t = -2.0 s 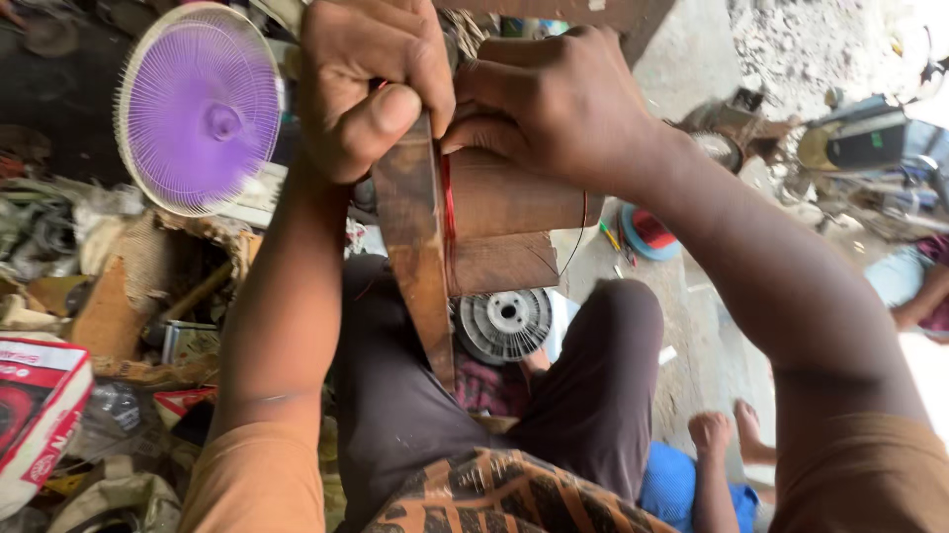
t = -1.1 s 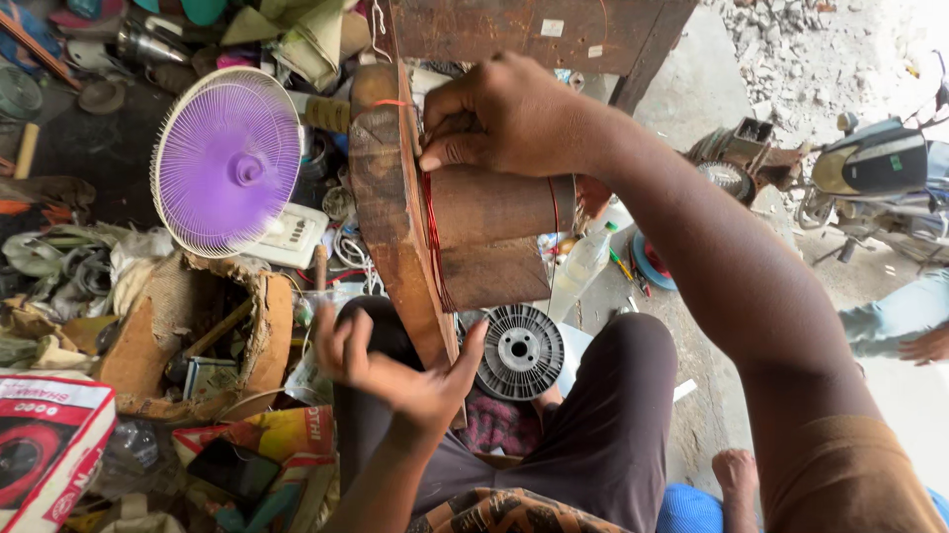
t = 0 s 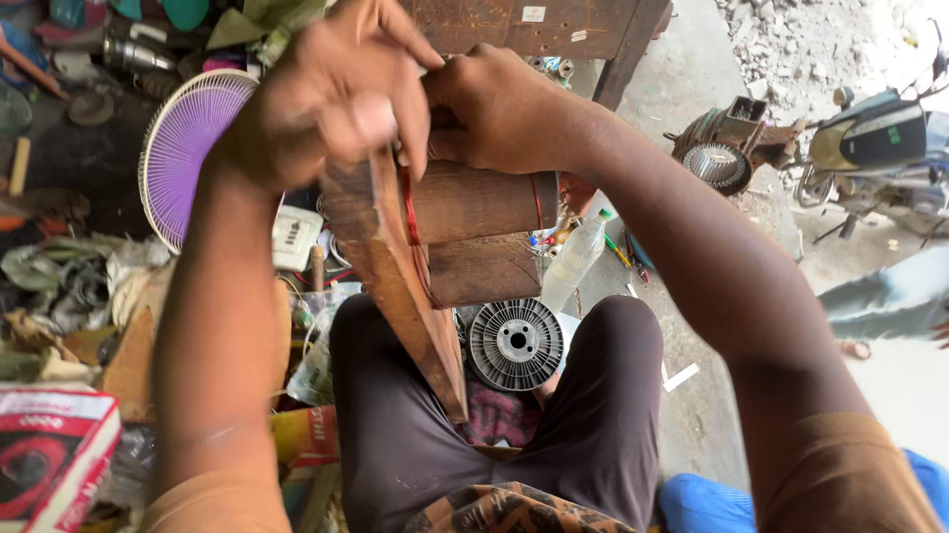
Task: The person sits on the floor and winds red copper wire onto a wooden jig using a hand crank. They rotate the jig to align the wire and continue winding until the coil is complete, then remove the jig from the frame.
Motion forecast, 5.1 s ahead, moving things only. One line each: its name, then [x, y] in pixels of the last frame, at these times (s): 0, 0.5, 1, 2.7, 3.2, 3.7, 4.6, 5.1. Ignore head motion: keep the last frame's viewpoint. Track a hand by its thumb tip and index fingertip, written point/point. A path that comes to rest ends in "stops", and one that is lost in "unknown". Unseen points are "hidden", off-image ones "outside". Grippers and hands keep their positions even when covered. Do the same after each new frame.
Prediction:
wooden winding jig: [437, 234] [436, 227] [431, 230] [455, 239] [436, 249] [461, 268] [476, 257] [481, 238]
red copper wire coil: [411, 219] [418, 218] [416, 228] [440, 223] [424, 239] [442, 252] [451, 267] [452, 255]
brown cloth rag: [578, 192] [590, 201] [592, 206] [604, 217] [607, 221] [609, 225] [484, 139] [601, 207]
left hand: [387, 145]/[416, 146] [483, 327]/[408, 317] [453, 320]/[360, 314] [227, 28]/[209, 22] [338, 247]/[332, 253] [445, 259]/[448, 224] [455, 258]/[422, 225] [456, 278]/[428, 244]
right hand: [425, 158]/[432, 126] [416, 175]/[428, 147] [414, 174]/[432, 142] [440, 175]/[460, 141] [418, 188]/[418, 159] [451, 186]/[435, 161] [472, 167]/[473, 122] [592, 212]/[611, 163]

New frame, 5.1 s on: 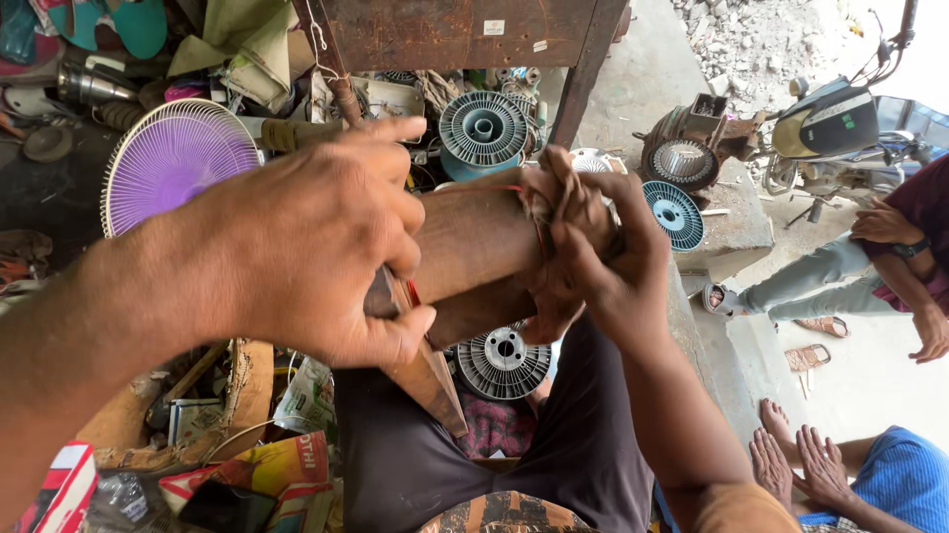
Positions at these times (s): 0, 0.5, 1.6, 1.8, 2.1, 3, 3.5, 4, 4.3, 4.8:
wooden winding jig: [442, 274] [448, 272] [447, 281] [444, 281] [432, 275] [450, 294] [469, 290] [441, 278] [429, 272] [437, 269]
red copper wire coil: [412, 293] [419, 295] [419, 315] [414, 308] [404, 274] [434, 294] [451, 273] [424, 266] [416, 261] [423, 253]
brown cloth rag: [564, 230] [578, 273] hidden hidden hidden [510, 445] [534, 434] [523, 409] [510, 381] [515, 391]
left hand: [418, 318]/[388, 282] [422, 323]/[388, 289] [423, 355]/[382, 309] [412, 342]/[367, 300] [408, 304]/[387, 257] [412, 286]/[401, 266] [428, 258]/[428, 249] [390, 229]/[401, 224] [376, 214]/[390, 220] [382, 219]/[399, 218]
right hand: [555, 235]/[570, 185] [563, 272]/[606, 226] [436, 266]/[434, 259] [436, 278]/[433, 270] [436, 319]/[433, 308] [502, 413]/[501, 422] [509, 386]/[496, 384] [509, 367]/[499, 368] [499, 365]/[492, 360] [510, 368]/[500, 356]

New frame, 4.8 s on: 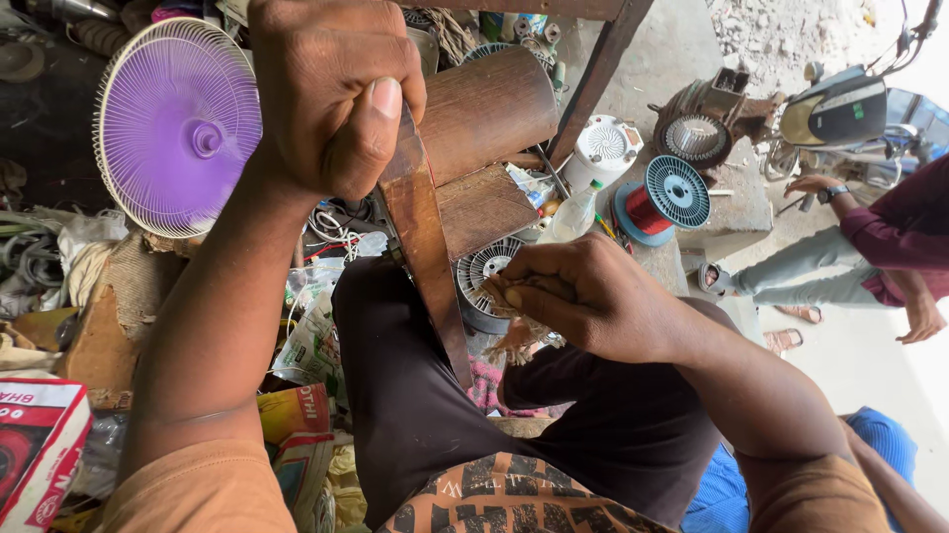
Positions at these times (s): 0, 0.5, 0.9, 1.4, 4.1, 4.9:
wooden winding jig: [442, 170] [442, 174] [453, 171] [479, 191] [497, 267] [444, 199]
red copper wire coil: [426, 155] [437, 166] [448, 176] [462, 190] hidden [423, 191]
brown cloth rag: [516, 326] [515, 316] [523, 296] [547, 381] [473, 99] [474, 396]
left hand: [382, 87]/[399, 110] [390, 94]/[399, 116] [416, 96]/[412, 114] [441, 142]/[439, 150] [437, 323]/[477, 306] [358, 125]/[407, 141]
right hand: [512, 300]/[501, 289] [516, 301]/[508, 290] [522, 274]/[514, 268] [542, 353]/[516, 339] [479, 73]/[468, 38] [481, 398]/[471, 390]

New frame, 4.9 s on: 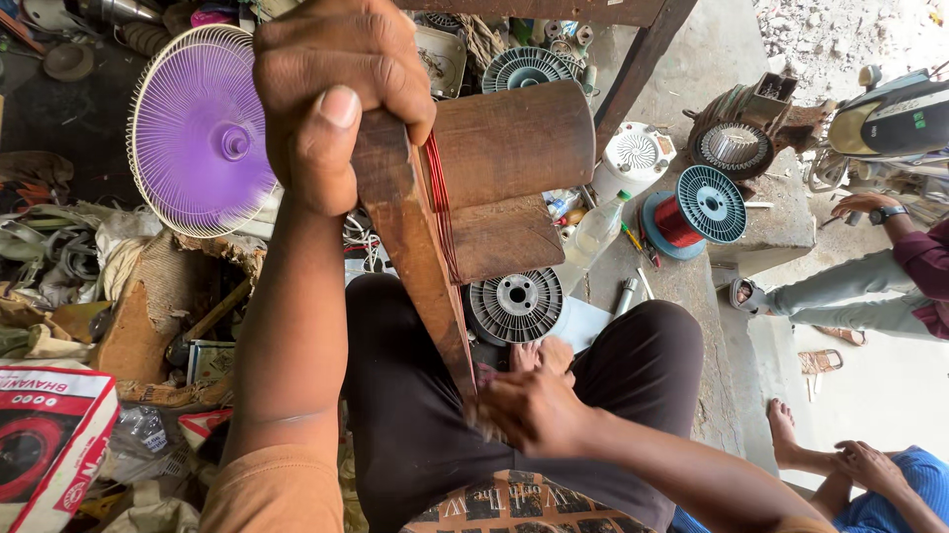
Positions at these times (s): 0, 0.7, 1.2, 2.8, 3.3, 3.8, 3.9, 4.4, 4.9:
wooden winding jig: [452, 192] [491, 212] [436, 170] [454, 225] [436, 225] [438, 251] [434, 249] [459, 206] [481, 229]
red copper wire coil: [437, 185] [487, 201] [430, 166] [452, 238] [426, 215] [434, 226] [429, 225] [442, 194] [475, 222]
brown cloth rag: [486, 407] [522, 418] [552, 502] hidden [542, 292] [534, 336] [532, 344] [512, 447] outside
left hand: [346, 99]/[414, 125] [433, 140]/[475, 156] [340, 48]/[395, 80] [383, 194]/[431, 195] [341, 188]/[397, 189] [343, 226]/[404, 218] [341, 215]/[400, 211] [362, 118]/[421, 148] [419, 182]/[460, 189]
right hand: [494, 411]/[484, 401] [535, 409]/[531, 413] [571, 501]/[563, 490] outside [491, 197]/[477, 186] [488, 223]/[476, 215] [483, 242]/[471, 234] [517, 453]/[510, 438] outside

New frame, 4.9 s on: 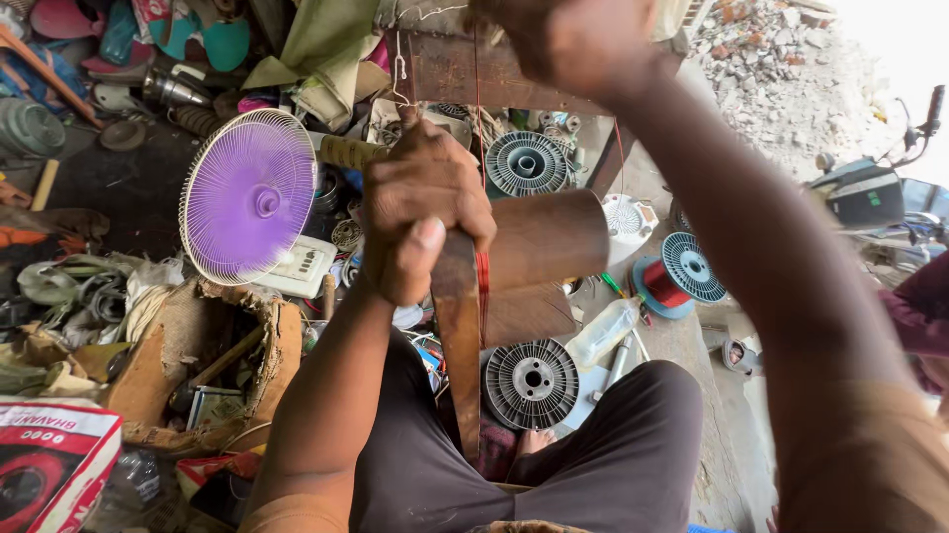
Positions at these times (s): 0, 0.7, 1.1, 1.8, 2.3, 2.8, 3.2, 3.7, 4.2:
wooden winding jig: [492, 274] [486, 241] [471, 277] [481, 276] [483, 272] [495, 257] [474, 286] [452, 248] [438, 282]
red copper wire coil: [483, 274] [477, 239] [484, 256] hidden hidden [484, 248] [461, 291] [434, 229] [416, 269]
brown cloth rag: [519, 37] [547, 469] [544, 256] [565, 219] [739, 163] [554, 15] [547, 180] [541, 314] [538, 405]
left hand: [441, 227]/[473, 240] [438, 174]/[464, 194] [440, 189]/[472, 201] [467, 178]/[484, 190] [468, 160]/[484, 176] [447, 191]/[470, 206] [401, 252]/[444, 257] [386, 157]/[426, 186] [397, 200]/[455, 214]
right hand: [510, 39]/[495, 20] [567, 459]/[543, 454] [516, 215]/[502, 196] [493, 157]/[503, 158] [534, 197]/[510, 191] [507, 123]/[482, 113] [470, 241]/[455, 226] [472, 384]/[467, 377] [458, 419]/[458, 410]

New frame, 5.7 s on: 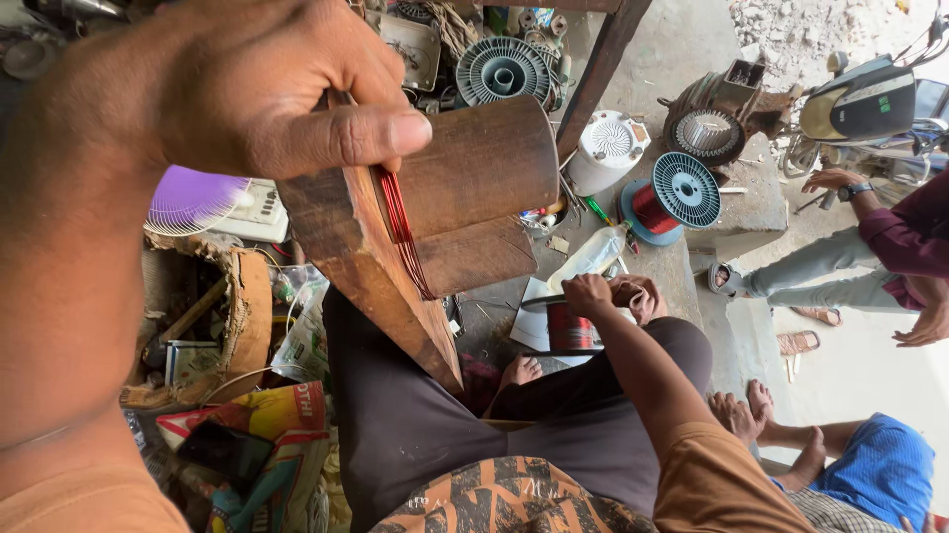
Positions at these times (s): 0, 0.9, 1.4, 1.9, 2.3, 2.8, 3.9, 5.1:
wooden winding jig: [408, 222] [385, 223] [410, 209] [408, 206] [408, 215] [391, 171] [391, 183] [392, 189]
red copper wire coil: [397, 219] [371, 224] [394, 209] [398, 214] [392, 222] [375, 163] [371, 192] [370, 197]
brown cloth rag: [638, 296] [576, 347] [498, 305] [491, 299] [491, 322] hidden hidden hidden
black wire spool: [569, 326] [506, 274] stops
left hand: [413, 149]/[345, 155] [366, 156]/[332, 181] [389, 142]/[329, 137] [397, 150]/[362, 136] [375, 168]/[355, 147] [359, 90]/[360, 106] [337, 140]/[337, 134] [321, 140]/[331, 139]
right hand: [566, 294]/[563, 289] [571, 300]/[584, 301] [472, 235]/[462, 212] [462, 248]/[457, 231] [465, 260]/[465, 236] [411, 175]/[422, 146] [416, 241]/[425, 223] [419, 205]/[427, 197]

